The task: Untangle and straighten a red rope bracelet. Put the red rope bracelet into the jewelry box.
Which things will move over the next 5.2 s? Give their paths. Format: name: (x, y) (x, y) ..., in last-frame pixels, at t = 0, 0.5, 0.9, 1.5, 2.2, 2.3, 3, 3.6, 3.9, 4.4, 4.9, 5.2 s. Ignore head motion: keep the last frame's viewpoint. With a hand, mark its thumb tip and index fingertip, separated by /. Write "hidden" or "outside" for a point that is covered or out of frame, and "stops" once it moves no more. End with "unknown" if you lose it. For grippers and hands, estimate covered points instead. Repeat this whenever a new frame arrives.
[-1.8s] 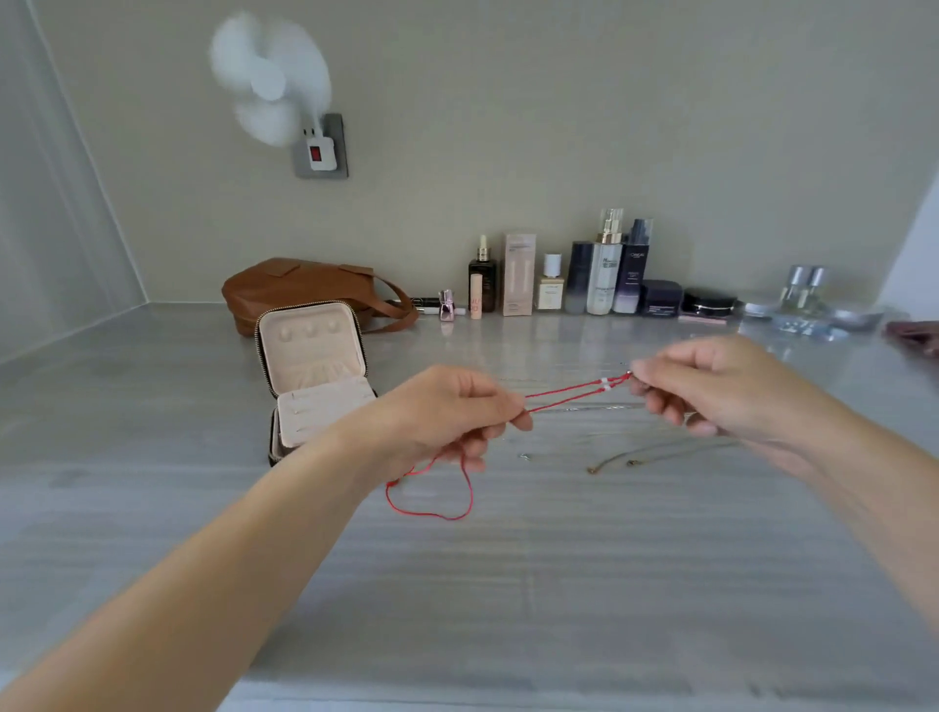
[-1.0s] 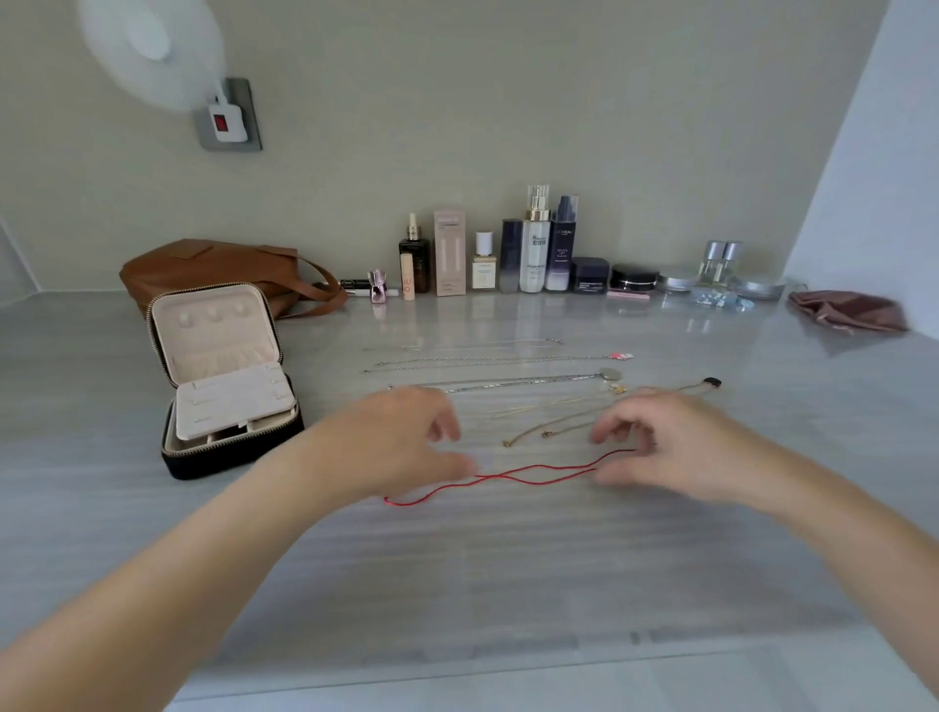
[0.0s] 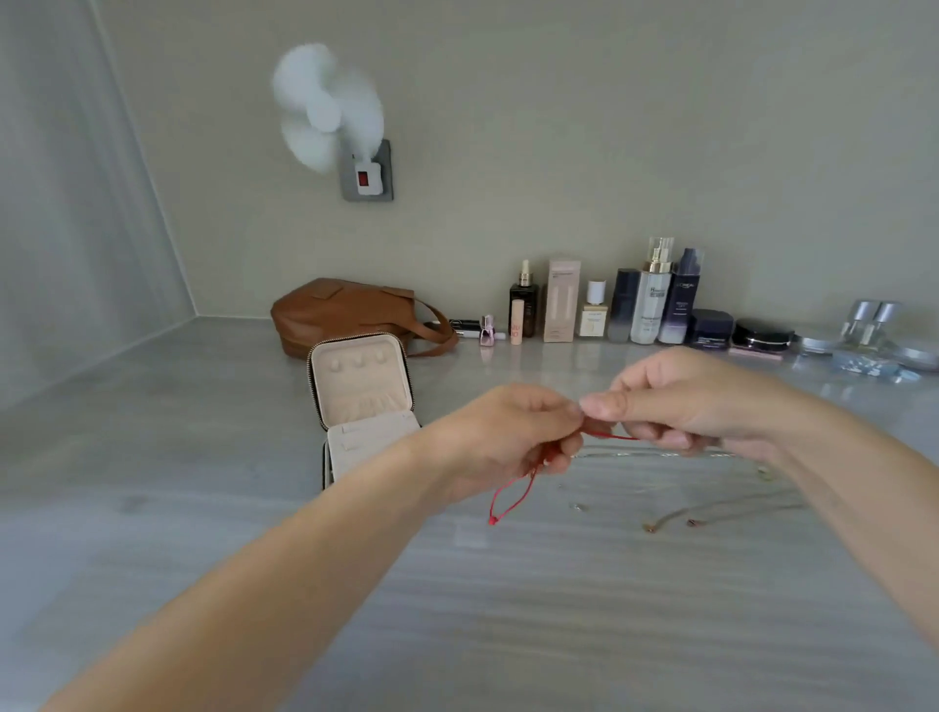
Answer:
red rope bracelet: (540, 464) (461, 371) (398, 373) (352, 373) (340, 402) (339, 400) (341, 399) (376, 402) (384, 408) stops
gold necklace with dark pendant: (734, 508) (734, 508) (734, 508) (734, 508) (734, 508) (734, 508) (734, 508) (734, 508) (734, 508) (730, 504) (747, 500) (709, 506)
black zippered jewelry box: (364, 418) (364, 418) (364, 418) (375, 434) (380, 436) (379, 434) (377, 457) (397, 471) stops
left hand: (583, 412)/(601, 435) (444, 377)/(454, 398) (391, 371)/(393, 391) (301, 328)/(314, 330) (331, 373)/(326, 372) (333, 370)/(322, 376) (331, 372)/(334, 386) (360, 382)/(351, 396) (394, 404)/(344, 356) (560, 408)/(514, 337) (753, 503)/(726, 486) (698, 497)/(675, 497)
right hand: (578, 415)/(618, 432) (503, 338)/(527, 348) (379, 398)/(361, 373) (352, 343)/(349, 352) (317, 357)/(320, 356) (318, 355)/(318, 347) (339, 349)/(361, 352) (387, 412)/(414, 416) (564, 418)/(582, 421) (781, 510)/(775, 488) (751, 484)/(760, 492) (713, 480)/(714, 487)

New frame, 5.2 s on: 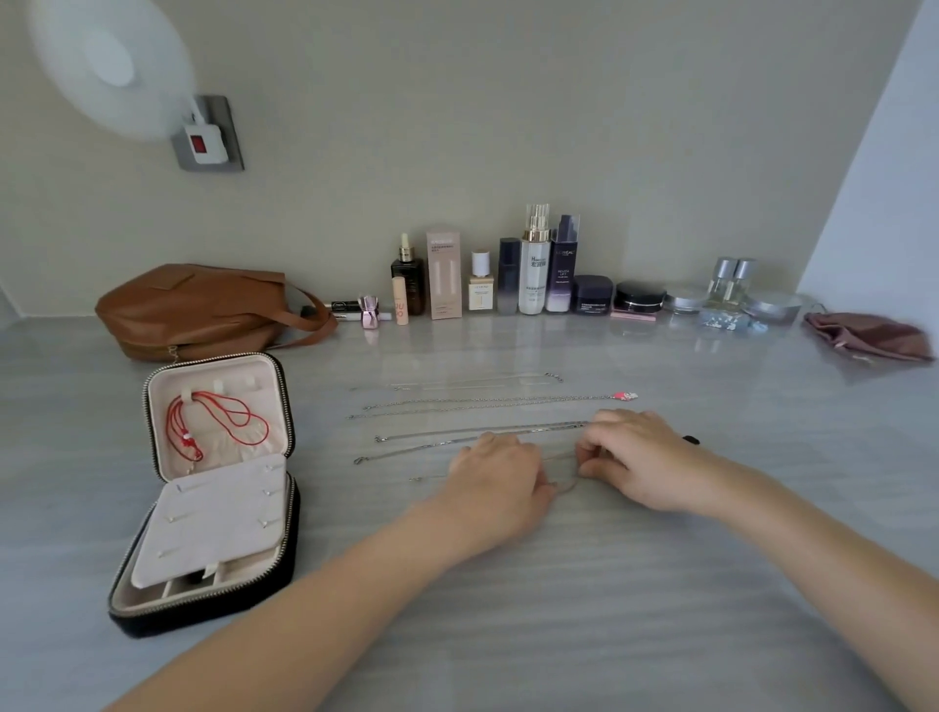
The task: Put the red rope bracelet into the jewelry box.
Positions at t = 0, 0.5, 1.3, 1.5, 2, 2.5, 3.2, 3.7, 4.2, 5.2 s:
gold necklace with dark pendant: (571, 480) (522, 477) (495, 439) (447, 425) (267, 378) (183, 402) (179, 419) (183, 431) (196, 434) (196, 436)
black zippered jewelry box: (210, 492) (210, 492) (210, 492) (210, 492) (210, 492) (210, 492) (210, 492) (210, 492) (235, 493) (203, 494)
left hand: (554, 476)/(538, 476) (515, 453)/(501, 442) (483, 387)/(512, 404) (423, 346)/(484, 378) (300, 341)/(330, 354) (221, 356)/(247, 389) (211, 373)/(183, 411) (205, 375)/(168, 416) (188, 402)/(200, 394) (177, 395)/(168, 387)
right hand: (572, 455)/(574, 461) (536, 448)/(536, 448) (493, 380)/(480, 369) (454, 345)/(441, 327) (271, 308)/(268, 279) (190, 308)/(170, 287) (190, 421)/(159, 369) (202, 384)/(193, 393) (162, 380)/(170, 385) (223, 371)/(212, 379)

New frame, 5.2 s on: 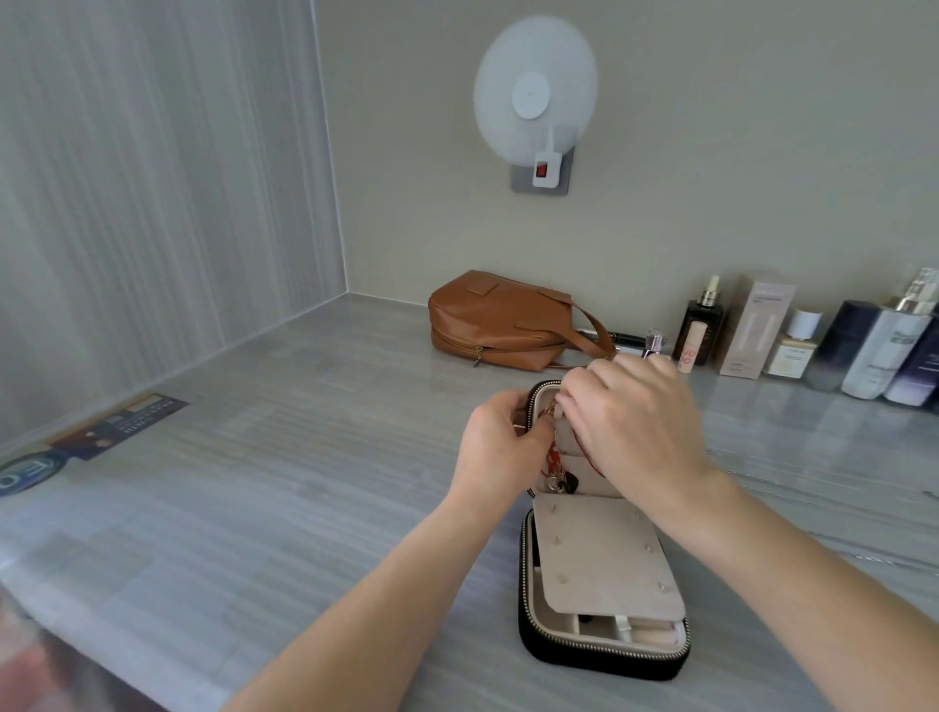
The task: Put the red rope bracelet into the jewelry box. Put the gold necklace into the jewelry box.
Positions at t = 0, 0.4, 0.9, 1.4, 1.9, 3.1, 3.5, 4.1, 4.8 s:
gold necklace with dark pendant: (560, 457) (566, 461) (574, 464) stops
silver necklace with round pendant: (873, 558) (873, 558) (873, 558) (873, 558) (921, 561) outside (877, 477) (633, 465) (586, 455)
black zippered jewelry box: (596, 529) (598, 536) (596, 536) (619, 538) (619, 538) (619, 538) (619, 538) (619, 538) (599, 537)
left hand: (547, 411)/(558, 405) (552, 409)/(557, 411) (559, 419)/(554, 409) (676, 457)/(646, 393) (880, 543)/(838, 504) (927, 439)/outside (817, 406)/(872, 459) (635, 417)/(643, 451) (598, 422)/(550, 360)
right hand: (587, 398)/(590, 406) (609, 406)/(605, 421) (589, 457)/(596, 461) (921, 554)/(922, 549) (887, 535)/(872, 529) (914, 451)/(920, 469) (856, 356)/(852, 372) (631, 416)/(612, 392) (583, 396)/(581, 402)

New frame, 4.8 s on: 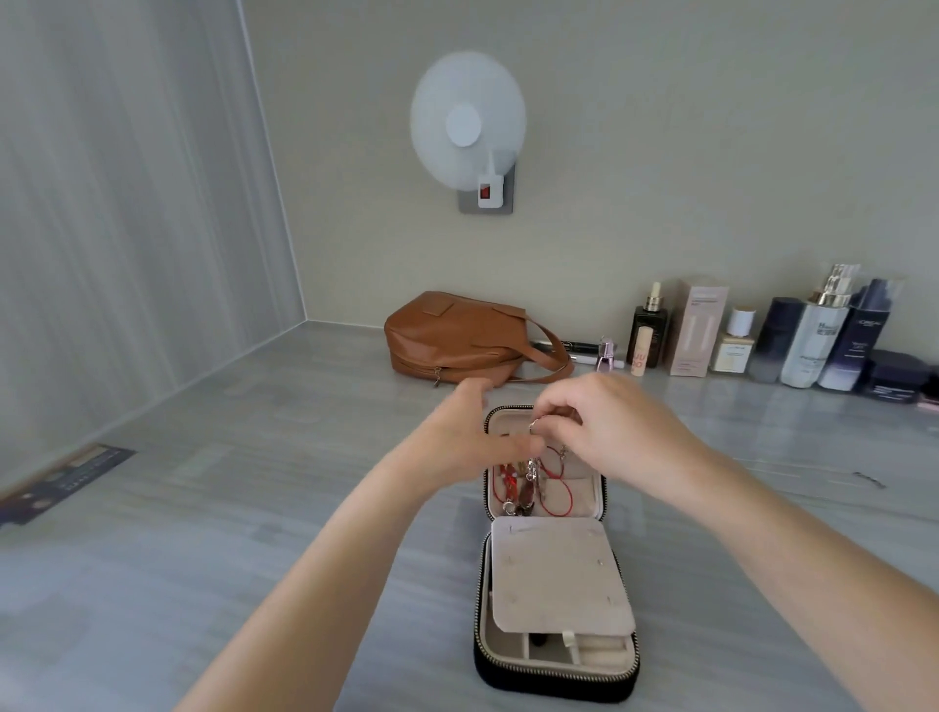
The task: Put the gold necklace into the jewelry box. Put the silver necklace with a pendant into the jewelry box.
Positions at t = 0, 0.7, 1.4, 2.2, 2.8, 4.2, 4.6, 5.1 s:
silver necklace with round pendant: (531, 471) (530, 461) (537, 467) (552, 480) (564, 490) stops
silver necklace with pink pendant: (733, 483) (733, 483) (733, 483) (733, 483) (706, 475) (522, 468) (530, 472) (530, 481)
left hand: (545, 437)/(499, 378) (539, 420)/(520, 412) (550, 437)/(525, 412) (721, 485)/(684, 439) (770, 414)/(769, 425) (584, 412)/(581, 445) (556, 418)/(547, 435) (539, 437)/(525, 415)
right hand: (528, 413)/(528, 419) (536, 403)/(566, 424) (556, 438)/(594, 462) (816, 504)/(817, 488) (790, 468)/(804, 482) (571, 408)/(550, 409) (564, 429)/(573, 437) (536, 407)/(547, 421)

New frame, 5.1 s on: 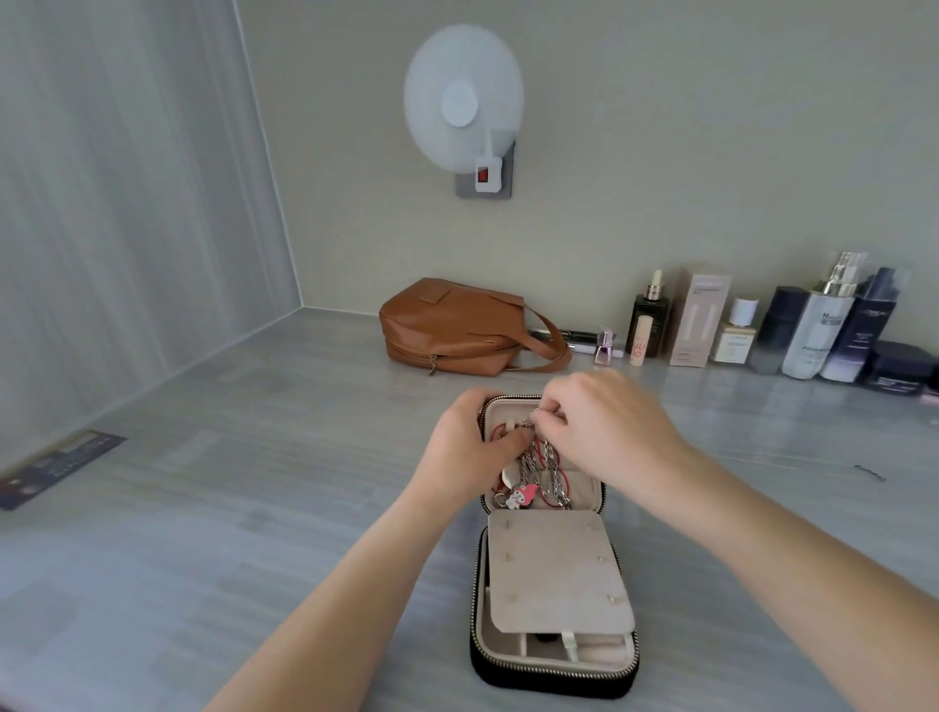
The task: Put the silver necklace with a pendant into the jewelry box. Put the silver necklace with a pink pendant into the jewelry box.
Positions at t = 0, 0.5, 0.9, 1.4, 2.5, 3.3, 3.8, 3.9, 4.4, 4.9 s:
silver necklace with pink pendant: (524, 471) (524, 475) (536, 513) stops
thin silver chain necklace: (800, 464) (800, 464) (753, 459) (703, 454) (701, 444) (574, 408) (576, 437) (573, 439) (568, 463) (582, 461)
left hand: (532, 427)/(518, 404) (535, 419)/(522, 405) (546, 431)/(501, 372) (609, 415)/(570, 346) (631, 385)/(642, 427) (567, 400)/(623, 415) (547, 415)/(567, 448) (551, 422)/(569, 454) (560, 438)/(565, 466) (608, 506)/(583, 475)
right hand: (530, 396)/(541, 410) (557, 410)/(591, 443) (669, 425)/(689, 445) (700, 446)/(701, 448) (681, 421)/(689, 435) (574, 371)/(562, 375) (580, 424)/(579, 423) (573, 430)/(565, 433) (562, 475)/(550, 457) (573, 436)/(578, 450)

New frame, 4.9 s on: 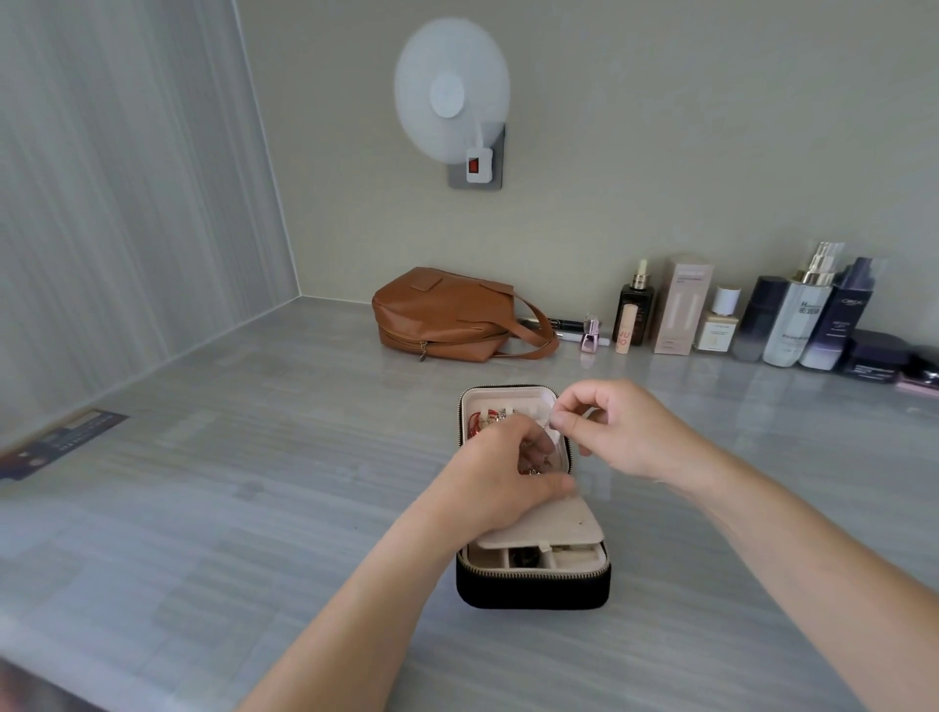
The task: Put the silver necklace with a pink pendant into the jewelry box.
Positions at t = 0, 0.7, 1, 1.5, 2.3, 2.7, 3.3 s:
black zippered jewelry box: (530, 501) (535, 518) (544, 541) (540, 536) stops
left hand: (578, 478)/(556, 450) (639, 595)/(543, 416) (653, 627)/(551, 422) (541, 400)/(539, 375) (550, 407)/(529, 370) (557, 422)/(526, 372) (541, 425)/(501, 372)
right hand: (546, 413)/(550, 425) (548, 413)/(557, 427) (543, 409)/(549, 422) (559, 396)/(563, 401) (566, 416)/(590, 422) (575, 433)/(596, 432) (555, 448)/(563, 409)

